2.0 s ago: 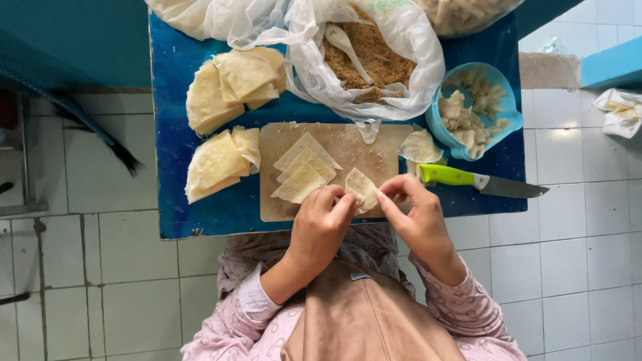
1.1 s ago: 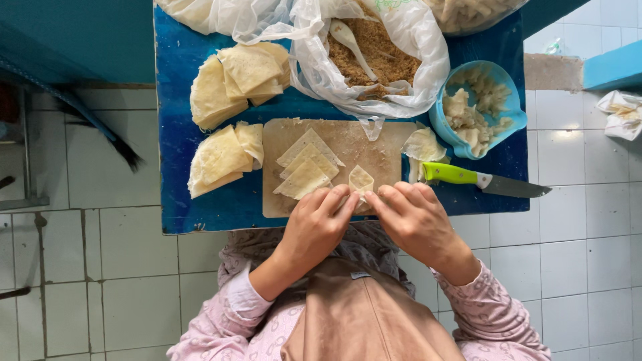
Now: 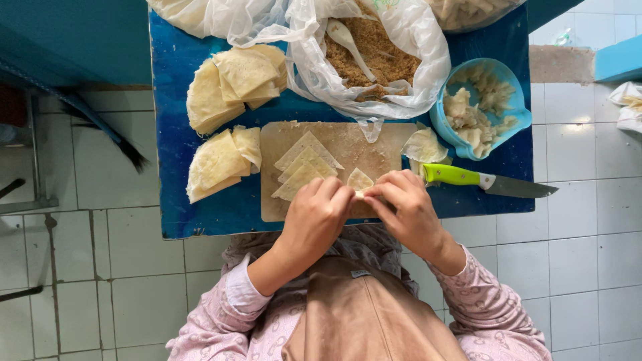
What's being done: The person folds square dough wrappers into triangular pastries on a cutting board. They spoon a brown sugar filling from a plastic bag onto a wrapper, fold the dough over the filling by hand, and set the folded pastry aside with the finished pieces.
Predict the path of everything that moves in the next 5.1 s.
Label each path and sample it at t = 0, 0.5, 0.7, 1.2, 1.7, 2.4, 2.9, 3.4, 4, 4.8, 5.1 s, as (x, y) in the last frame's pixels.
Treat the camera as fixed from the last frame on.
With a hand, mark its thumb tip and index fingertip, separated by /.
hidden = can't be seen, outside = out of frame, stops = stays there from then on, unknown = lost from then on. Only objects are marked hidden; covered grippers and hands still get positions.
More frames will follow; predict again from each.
thin dough wrapper: (299, 182) (299, 182) (299, 182) (299, 182) (299, 182) (299, 182) (299, 182) (299, 182) (314, 188) (364, 190) (364, 190)
left hand: (350, 201)/(348, 196) (343, 206)/(350, 191) (346, 205)/(349, 197) (353, 200)/(347, 197) (343, 212)/(349, 189) (338, 215)/(348, 182) (276, 191)/(258, 159) (284, 167)/(281, 162) (291, 167)/(284, 165) (345, 206)/(334, 199) (347, 204)/(340, 202)
right hand: (368, 201)/(369, 194) (370, 200)/(368, 191) (367, 203)/(367, 195) (360, 207)/(361, 196) (364, 204)/(362, 191) (364, 203)/(363, 188) (361, 181)/(360, 156) outside (353, 212)/(342, 199) (362, 62)/(369, 63) (366, 51)/(375, 48)

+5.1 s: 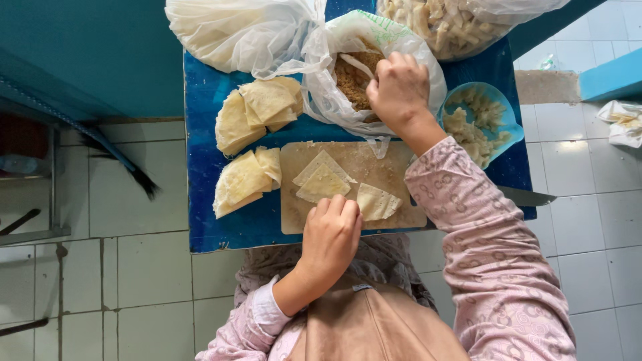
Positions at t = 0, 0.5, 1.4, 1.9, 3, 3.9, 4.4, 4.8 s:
white plastic spoon: (359, 66) (387, 76) (398, 122) (384, 206) (367, 76) stops
thin dough wrapper: (376, 203) (369, 205) (367, 205) (366, 205) (371, 205) (364, 201) stops
left hand: (360, 216)/(353, 215) (350, 215)/(351, 203) (346, 220)/(344, 195) (349, 216)/(346, 190) (360, 215)/(361, 196) (362, 216)/(362, 195) (356, 229)/(357, 209) (359, 214)/(355, 209)
right hand: (370, 80)/(378, 77) (403, 71)/(403, 71) (428, 121)/(422, 122) (410, 216)/(407, 208) (386, 198)/(394, 190) (369, 209)/(376, 201) (379, 227)/(371, 210) (371, 211)/(373, 206)

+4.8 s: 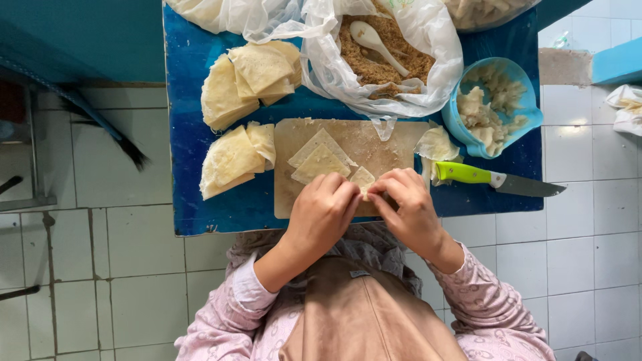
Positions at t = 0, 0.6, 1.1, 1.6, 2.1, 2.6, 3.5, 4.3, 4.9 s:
thin dough wrapper: (363, 183) (362, 182) (363, 181) (361, 191) (358, 196) hidden hidden hidden hidden
thin dough wrapper: (320, 163) (320, 163) (320, 163) (320, 163) (320, 163) (320, 163) (320, 163) (365, 175) (381, 176)
left hand: (358, 199)/(354, 193) (354, 197)/(351, 191) (352, 196)/(354, 187) (343, 216)/(351, 187) (349, 218)/(357, 196) (342, 208)/(350, 179) (295, 148)/(292, 144) (298, 154)/(297, 149) (360, 189)/(356, 181)
right hand: (371, 197)/(374, 192) (371, 197)/(372, 192) (370, 197)/(371, 187) (371, 205)/(370, 186) (364, 209)/(363, 197) (368, 206)/(364, 185) (500, 7)/(513, 6) (391, 202)/(385, 194) (386, 60)/(393, 60)

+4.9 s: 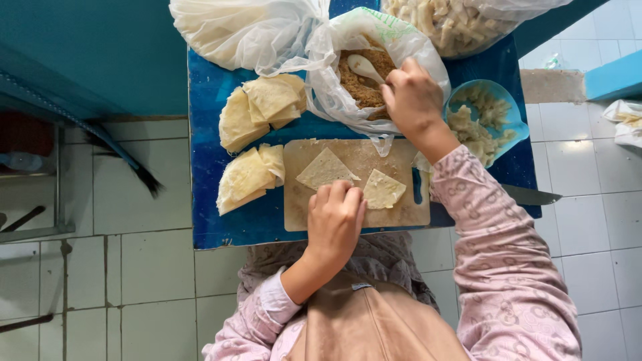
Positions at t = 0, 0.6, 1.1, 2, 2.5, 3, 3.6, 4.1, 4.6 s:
white plastic spoon: (371, 73) (377, 66) (374, 61) (391, 72) (388, 195) (380, 204) (362, 68) stops
thin dough wrapper: (382, 190) (373, 195) (372, 195) (369, 197) (364, 198) (368, 196) (369, 197) (362, 197) (362, 193)
left hand: (364, 203)/(359, 195) (356, 209)/(354, 203) (355, 212)/(359, 199) (352, 206)/(353, 190) (349, 207)/(346, 184) (352, 206)/(346, 180) (366, 205)/(362, 191) (361, 210)/(358, 204) (362, 210)/(363, 199)
right hand: (382, 87)/(388, 86) (389, 70)/(391, 66) (390, 62)/(387, 60) (418, 64)/(413, 66) (417, 193)/(412, 190) (409, 223)/(401, 214) (381, 190)/(388, 186) (379, 197)/(380, 186) (375, 207)/(373, 200)

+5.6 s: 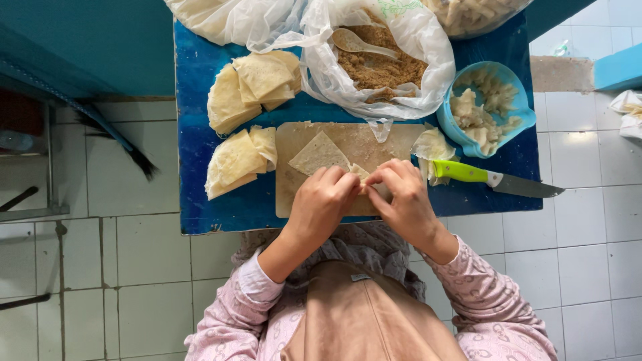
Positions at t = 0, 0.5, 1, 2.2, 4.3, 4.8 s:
left hand: (356, 191)/(354, 186) (348, 203)/(349, 194) (348, 201)/(349, 194) (345, 206)/(353, 189) (312, 163)/(304, 158) (315, 163)/(310, 140)
right hand: (369, 190)/(371, 182) (371, 200)/(369, 194) (367, 203)/(369, 193) (363, 201)/(364, 190) outside (352, 179)/(347, 172)

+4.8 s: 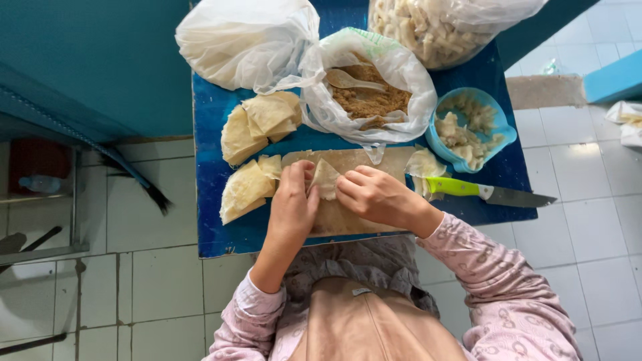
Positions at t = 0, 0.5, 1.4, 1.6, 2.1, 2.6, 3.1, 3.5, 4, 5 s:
white plastic spoon: (353, 82) (353, 82) (361, 75) (369, 74) (381, 187) (369, 217) (371, 106) (358, 86) stops
thin dough wrapper: (326, 179) (360, 199) (355, 204) stops
left hand: (318, 186)/(312, 166) (351, 210)/(342, 189) (338, 205)/(334, 203) (338, 206)/(334, 203) (336, 214)/(330, 210) (334, 218)/(330, 209) (347, 212)/(344, 207) (344, 215)/(341, 207) (346, 217)/(343, 208) (345, 220)/(342, 197)
right hand: (353, 199)/(347, 193) (388, 142)/(381, 137) (374, 65)/(371, 64) (385, 64)/(382, 65) (412, 180)/(407, 178) (393, 237)/(386, 232) (392, 144)/(387, 133) (369, 207)/(377, 204) (365, 210)/(364, 198) (369, 219)/(359, 198)

